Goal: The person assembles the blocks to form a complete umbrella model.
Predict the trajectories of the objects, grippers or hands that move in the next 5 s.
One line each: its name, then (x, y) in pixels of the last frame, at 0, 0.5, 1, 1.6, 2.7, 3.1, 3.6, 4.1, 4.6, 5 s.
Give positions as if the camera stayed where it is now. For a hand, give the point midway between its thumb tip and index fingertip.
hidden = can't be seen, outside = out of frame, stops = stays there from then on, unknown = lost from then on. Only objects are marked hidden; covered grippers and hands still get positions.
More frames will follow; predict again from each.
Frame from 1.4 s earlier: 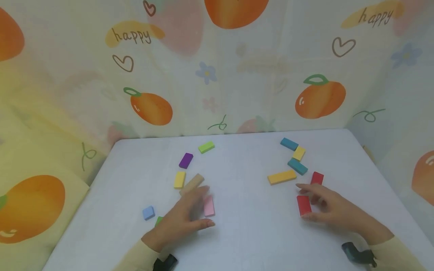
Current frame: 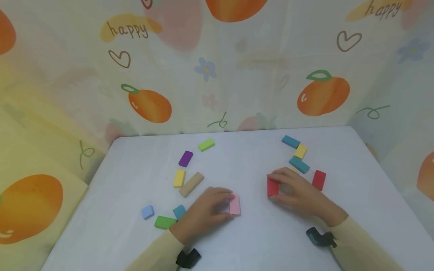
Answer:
pink block: (235, 204) (244, 199) stops
red block: (273, 186) (251, 170) (244, 171) (242, 177) stops
left hand: (231, 205) (240, 199) (242, 200) (241, 201) (241, 201) (241, 201) (241, 198) (241, 190) stops
right hand: (264, 187) (243, 171) (238, 167) (235, 175) (235, 175) (235, 176) (241, 166) (276, 167) (310, 181) (310, 181)

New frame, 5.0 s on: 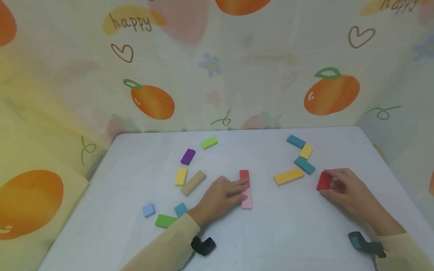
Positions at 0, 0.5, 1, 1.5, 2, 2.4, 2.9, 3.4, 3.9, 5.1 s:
red block: (324, 181) (289, 199) (262, 221) (256, 226) (250, 225) (247, 221) stops
right hand: (316, 183) (281, 198) (254, 221) (251, 226) (243, 230) (241, 228) (241, 227) (241, 227) (256, 205) (286, 178)

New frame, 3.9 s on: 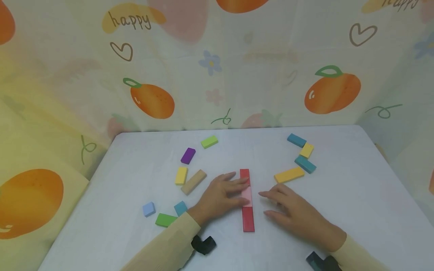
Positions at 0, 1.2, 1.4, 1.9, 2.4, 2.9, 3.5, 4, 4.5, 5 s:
long orange-yellow block: (289, 175) (288, 175) (285, 174) (270, 168) (259, 163) (256, 164) stops
right hand: (257, 204) (287, 177) (283, 176) (267, 169) (255, 163) (252, 165) stops

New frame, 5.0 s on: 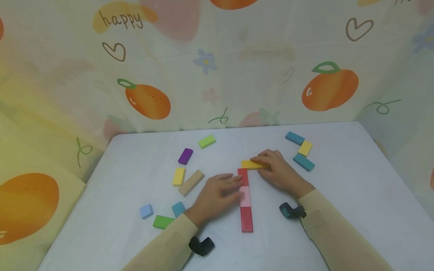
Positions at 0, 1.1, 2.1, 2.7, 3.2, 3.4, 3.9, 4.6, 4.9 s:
long natural wood block: (191, 183) (191, 183) (198, 174) (204, 167) (214, 162) (218, 162) (227, 164) stops
left hand: (239, 186) (197, 156) (195, 169) (203, 166) (212, 162) (216, 161) (224, 163) stops

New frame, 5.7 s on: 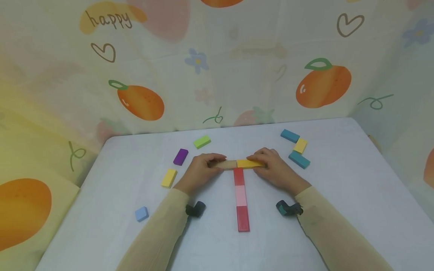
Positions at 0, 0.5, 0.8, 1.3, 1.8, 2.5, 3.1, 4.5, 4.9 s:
short yellow block: (169, 178) (169, 178) (169, 178) (169, 178) (169, 178) (169, 178) (169, 178) (181, 164) (191, 158)
left hand: (221, 164) (221, 164) (221, 163) (220, 159) (190, 143) (163, 159) (168, 178) (180, 163) (189, 159)

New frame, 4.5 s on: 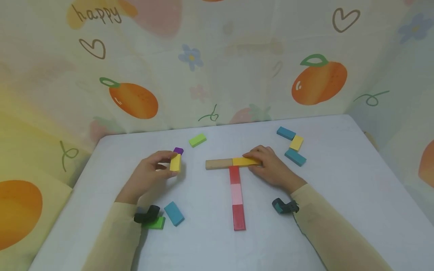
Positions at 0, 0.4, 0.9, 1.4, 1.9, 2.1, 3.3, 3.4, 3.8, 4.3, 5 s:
short yellow block: (176, 163) (186, 157) (197, 157) (198, 158) stops
left hand: (175, 162) (184, 158) (195, 157) (194, 157) (196, 158) (197, 158) (196, 154) (196, 152) (187, 134) (192, 137) (197, 139)

